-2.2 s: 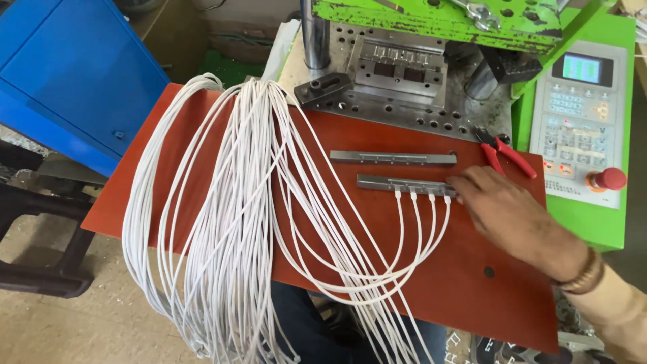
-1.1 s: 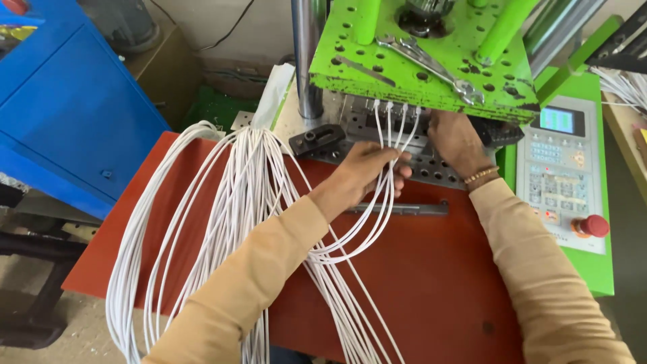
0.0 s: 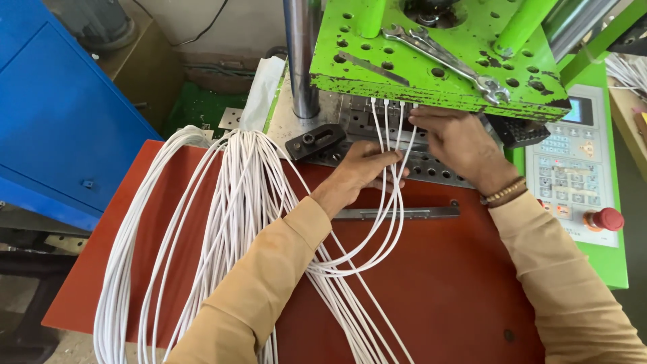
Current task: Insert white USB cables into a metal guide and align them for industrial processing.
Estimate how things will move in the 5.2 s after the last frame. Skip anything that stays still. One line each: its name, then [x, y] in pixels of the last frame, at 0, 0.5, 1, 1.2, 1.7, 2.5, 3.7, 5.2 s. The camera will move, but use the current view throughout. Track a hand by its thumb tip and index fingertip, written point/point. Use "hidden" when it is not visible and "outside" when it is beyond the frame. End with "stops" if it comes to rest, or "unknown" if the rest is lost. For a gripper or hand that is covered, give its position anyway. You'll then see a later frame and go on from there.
metal guide bar: hidden hidden hidden [388, 101] [388, 93] hidden [404, 85] hidden
bunch of four white USB cables: [376, 241] [377, 244] [378, 245] [376, 240] [373, 238] [376, 236] [402, 250] [402, 250]
left hand: [400, 152]/[402, 160] [401, 150]/[398, 154] [385, 145]/[385, 154] [388, 140]/[384, 152] [383, 122]/[366, 136] [389, 139]/[389, 104] unknown
right hand: [429, 131]/[412, 120] [427, 132]/[401, 114] [391, 134]/[370, 112] [407, 130]/[391, 107] [415, 118]/[406, 101] [416, 120]/[407, 92] unknown

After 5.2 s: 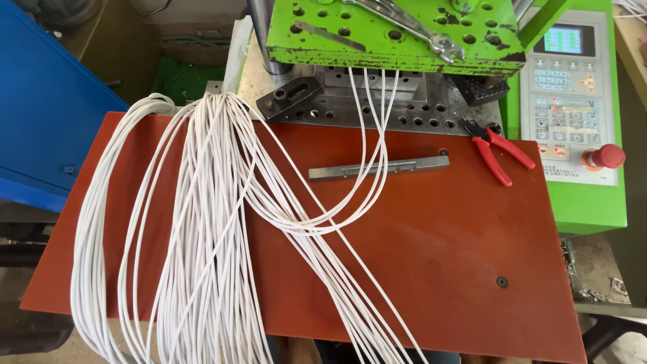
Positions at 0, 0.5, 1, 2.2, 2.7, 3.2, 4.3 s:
bunch of four white USB cables: hidden hidden [382, 339] hidden hidden [366, 333] [439, 299]

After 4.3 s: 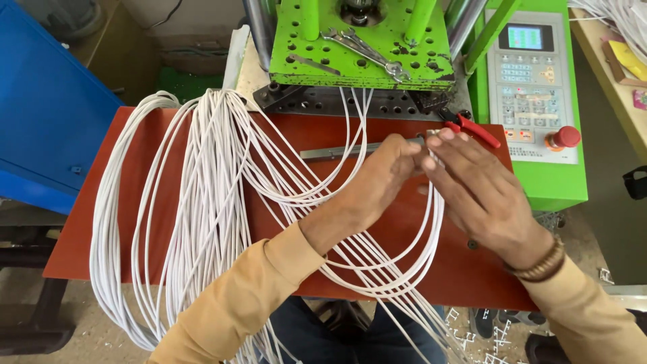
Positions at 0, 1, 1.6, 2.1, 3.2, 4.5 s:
metal guide bar: [359, 150] [393, 180] [389, 180] [387, 179] [383, 182] [387, 175]
left hand: [416, 144]/[435, 158] [409, 183]/[403, 166] [374, 199]/[368, 184] [373, 198]/[371, 183] [366, 199]/[362, 187] [352, 190]/[361, 178]
right hand: [438, 182]/[430, 151] [422, 194]/[419, 178] [395, 183]/[396, 172] [399, 188]/[393, 171] [411, 190]/[405, 174] [422, 179]/[411, 167]

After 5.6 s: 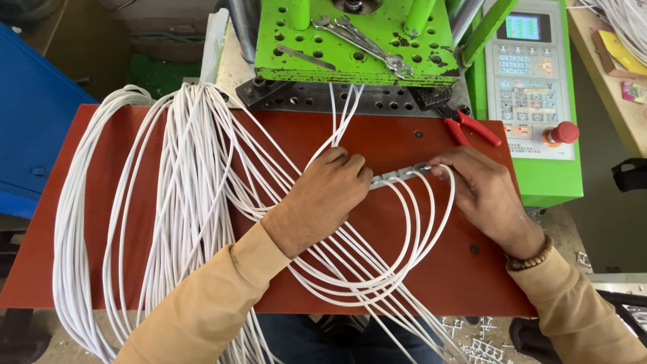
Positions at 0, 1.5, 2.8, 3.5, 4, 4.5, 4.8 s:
bunch of four white USB cables: [394, 277] [397, 293] [398, 292] [399, 295] [399, 296] [401, 300] [403, 300]
left hand: [347, 200]/[355, 183] [353, 199]/[360, 184] [355, 200]/[365, 184] [353, 201]/[364, 186] [371, 202]/[364, 187] [360, 196]/[365, 184] [360, 201]/[369, 183]
right hand: [444, 172]/[437, 160] [432, 190]/[417, 170] [431, 183]/[413, 170] [429, 190]/[411, 172] [437, 179]/[413, 172] stops

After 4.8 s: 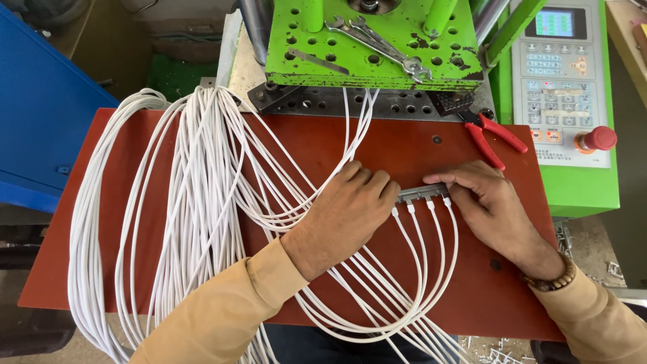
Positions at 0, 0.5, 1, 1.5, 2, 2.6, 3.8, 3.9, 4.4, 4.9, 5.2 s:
metal guide bar: [408, 194] [412, 196] [407, 198] [407, 200] [408, 211] stops
bunch of four white USB cables: [346, 157] [346, 157] [354, 171] [357, 172] [358, 172] [355, 175] [350, 180] [350, 177] [348, 177] [336, 170] [310, 240]
bunch of four white USB cables: [417, 308] [415, 314] [405, 324] stops
left hand: [373, 207]/[382, 190] [414, 220]/[434, 195] [377, 172]/[340, 127] [375, 167]/[351, 138] [373, 170]/[349, 138] [370, 175]/[345, 144] [370, 179]/[342, 149] [368, 176]/[341, 148] [366, 179]/[354, 179] [352, 174]/[341, 188] [313, 251]/[310, 262]
right hand: [456, 189]/[430, 178] [452, 192]/[431, 182] [450, 193]/[429, 182] [448, 194]/[430, 183] [448, 187]/[439, 175] [397, 85]/[412, 54] [550, 171]/[556, 156] [509, 142]/[528, 116] [394, 29]/[396, 29] [410, 33]/[402, 16] [418, 50]/[416, 36]

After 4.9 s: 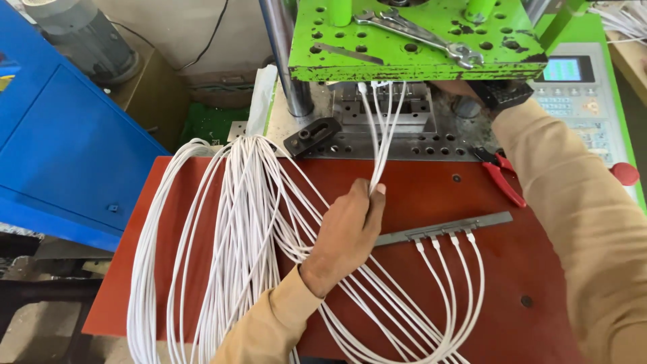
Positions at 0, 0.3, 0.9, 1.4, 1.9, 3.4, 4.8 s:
metal guide bar: [442, 230] [442, 230] [442, 230] [437, 229] [416, 199] [383, 91] [368, 94]
bunch of four white USB cables: [372, 192] [349, 259] hidden hidden hidden hidden hidden
bunch of four white USB cables: [447, 342] [447, 342] [447, 342] [447, 342] [442, 310] [381, 235] [383, 241]
left hand: [387, 195]/[375, 209] [353, 270]/[349, 283] unknown
right hand: [427, 71]/[417, 57] [435, 85]/[432, 72] [433, 186]/[437, 171] [492, 232]/[458, 207] [471, 188]/[453, 165] [420, 124]/[403, 105] [409, 115]/[390, 95]

